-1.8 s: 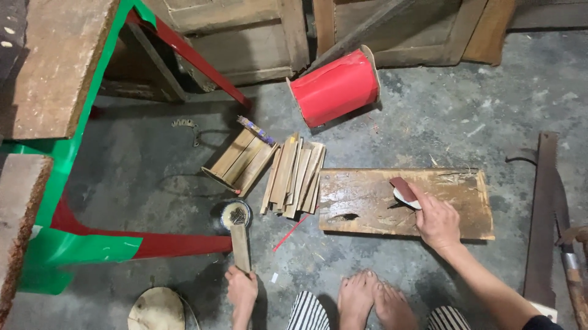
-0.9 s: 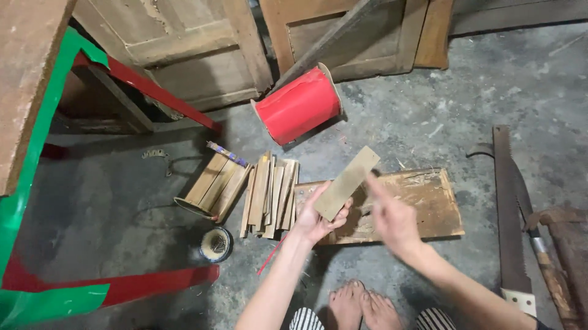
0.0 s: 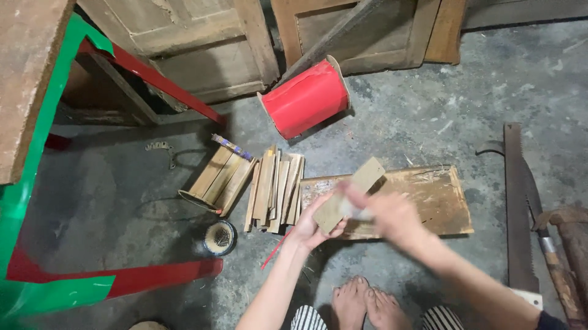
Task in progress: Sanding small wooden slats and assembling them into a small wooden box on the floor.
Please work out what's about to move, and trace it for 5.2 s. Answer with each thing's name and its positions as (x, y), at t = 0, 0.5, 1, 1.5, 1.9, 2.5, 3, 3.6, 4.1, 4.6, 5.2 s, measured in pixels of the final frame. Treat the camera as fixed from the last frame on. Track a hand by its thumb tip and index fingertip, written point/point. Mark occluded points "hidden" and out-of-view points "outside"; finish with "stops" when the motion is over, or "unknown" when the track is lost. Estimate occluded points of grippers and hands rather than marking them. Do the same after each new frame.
reddish-brown sandpaper: (352, 201) (341, 218) (325, 234) (334, 233) (388, 165) (384, 176) (402, 153) (404, 159) (395, 155) (408, 140) (340, 227)
left hand: (332, 188)/(345, 201) (333, 189)/(347, 204) (343, 196)/(356, 185) (337, 197)/(349, 190) (342, 197)/(351, 192) (348, 201)/(349, 186) (312, 187)/(353, 195) (343, 200)/(354, 198) (339, 204)/(344, 194) (341, 209)/(343, 199) (330, 190)/(345, 187)
right hand: (372, 207)/(349, 192) (369, 216)/(355, 205) (351, 233)/(326, 221) (384, 197)/(371, 175) (404, 189)/(395, 185) (416, 187)/(404, 158) (418, 166)/(408, 148) (410, 174)/(397, 151) (412, 175)/(398, 148) (421, 158)/(408, 132) (363, 229)/(340, 217)

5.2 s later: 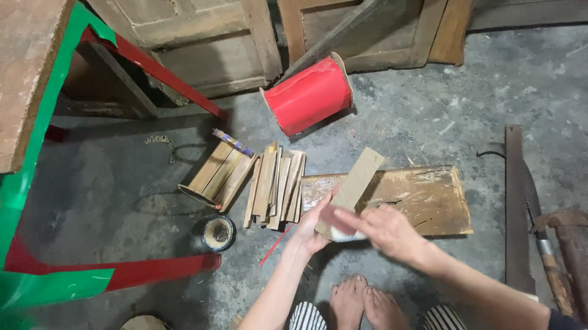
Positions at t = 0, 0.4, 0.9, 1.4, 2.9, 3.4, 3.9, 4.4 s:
flat wooden slat: (351, 192) (356, 191) (354, 194) (356, 196) (273, 191) stops
reddish-brown sandpaper: (341, 225) (340, 221) (341, 219) (345, 216) (391, 243) (365, 273) (467, 302) outside
left hand: (332, 187)/(347, 184) (337, 187)/(352, 190) (335, 188)/(350, 192) (341, 194)/(354, 195) (320, 296)/(315, 275) (359, 278)/(363, 273) (314, 289)/(315, 271) outside/(292, 315)
right hand: (364, 227)/(341, 215) (360, 219)/(346, 222) (368, 199)/(349, 184) (361, 218)/(351, 201) (417, 262)/(393, 234) (380, 287)/(367, 275) (481, 313)/(474, 302) outside/(477, 316)

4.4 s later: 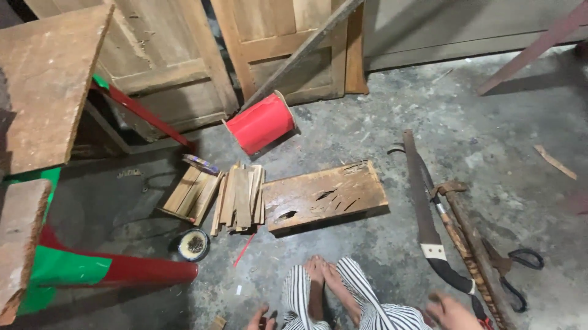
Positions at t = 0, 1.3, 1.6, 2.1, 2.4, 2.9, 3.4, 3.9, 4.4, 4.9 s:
left hand: (273, 317)/(268, 304) (259, 206)/(238, 195) (209, 213)/(195, 208) (175, 210)/(162, 207) (157, 209)/(164, 214) (157, 216)/(164, 213) (182, 219)/(186, 214) (187, 212)/(190, 217) (191, 218)/(189, 223) (191, 217)/(185, 224)
right hand: (415, 276)/(409, 269) (357, 199)/(383, 184) (355, 206)/(385, 185) (354, 208)/(385, 183) stops

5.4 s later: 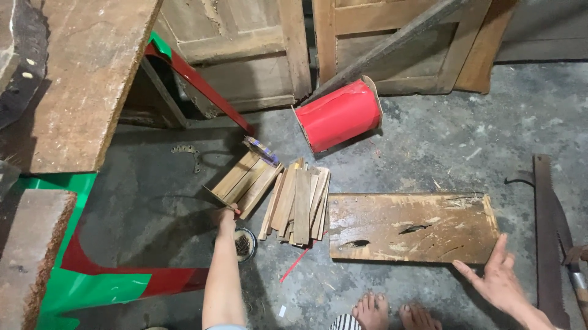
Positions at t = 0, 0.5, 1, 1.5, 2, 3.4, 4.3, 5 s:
partly built wooden slat box with hoop ends: (245, 180) (245, 177) (242, 175) (240, 180) (228, 185) (432, 217) stops
left hand: (238, 204)/(236, 208) (234, 194)/(231, 198) (235, 204)/(230, 198) (235, 209)/(232, 206) (220, 226)/(219, 206) (373, 208)/(380, 200) (368, 213)/(364, 199) (357, 221)/(355, 212)
right hand: (457, 265)/(506, 234) (456, 263)/(505, 234) (454, 263)/(503, 234) (453, 264)/(501, 234) (451, 262)/(499, 233) (451, 213)/(461, 203) (459, 213)/(465, 204) (456, 214)/(460, 206)

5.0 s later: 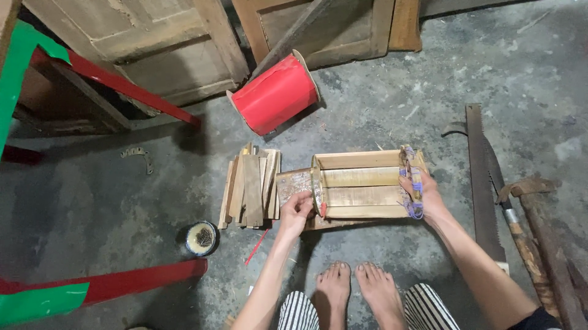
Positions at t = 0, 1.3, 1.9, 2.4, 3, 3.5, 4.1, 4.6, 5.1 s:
left hand: (310, 201)/(308, 192) (321, 201)/(317, 193) (324, 203)/(318, 189) (326, 200)/(319, 189) (324, 203)/(317, 190) (324, 204)/(318, 188) (322, 204)/(317, 188) (315, 208)/(308, 194) (200, 235)/(197, 227)
right hand: (399, 179)/(403, 171) (402, 168)/(408, 150) (403, 193)/(415, 180) (397, 192)/(402, 185) (396, 191)/(402, 179) (399, 192)/(408, 179) stops

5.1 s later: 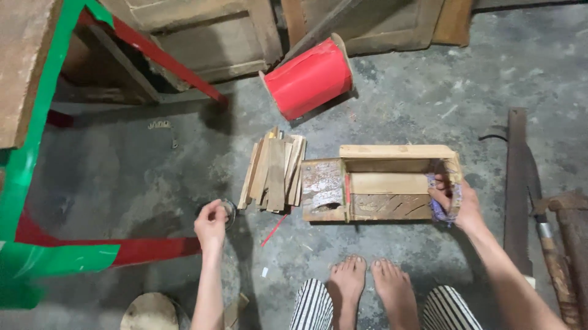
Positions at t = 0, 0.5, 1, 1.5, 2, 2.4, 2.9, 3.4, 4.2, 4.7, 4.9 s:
left hand: (221, 209)/(219, 201) (228, 212)/(222, 208) (216, 206)/(219, 204) (216, 207)/(217, 206) (226, 215)/(220, 212) (224, 213)/(222, 213) (226, 211)/(219, 205) (309, 197)/(310, 183) (346, 189)/(346, 180) (346, 187)/(341, 174) (349, 186)/(343, 175)

